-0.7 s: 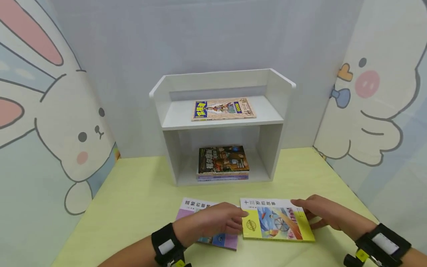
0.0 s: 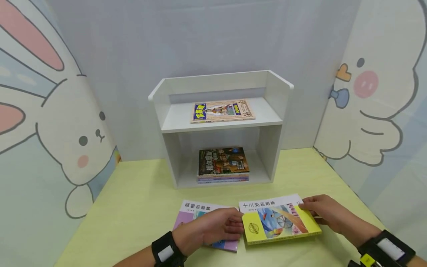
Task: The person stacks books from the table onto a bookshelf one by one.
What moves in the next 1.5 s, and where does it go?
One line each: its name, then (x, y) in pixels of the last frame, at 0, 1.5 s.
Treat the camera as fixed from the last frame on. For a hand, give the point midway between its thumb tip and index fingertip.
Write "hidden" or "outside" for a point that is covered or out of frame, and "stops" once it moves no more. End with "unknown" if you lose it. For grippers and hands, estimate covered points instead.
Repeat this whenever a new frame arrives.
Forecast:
yellow and white book: (279, 219) (223, 104)
left hand: (247, 216) (197, 105)
right hand: (303, 203) (252, 97)

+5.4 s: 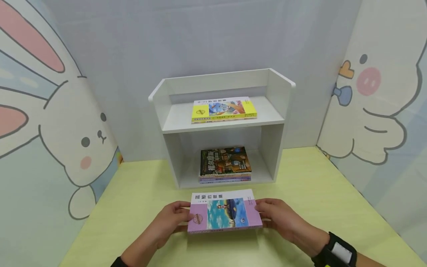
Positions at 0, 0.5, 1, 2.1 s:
purple and white book: (224, 211) (225, 162) (225, 156) (225, 160)
left hand: (197, 208) (201, 161) (207, 156) (210, 161)
right hand: (256, 204) (255, 156) (252, 152) (251, 156)

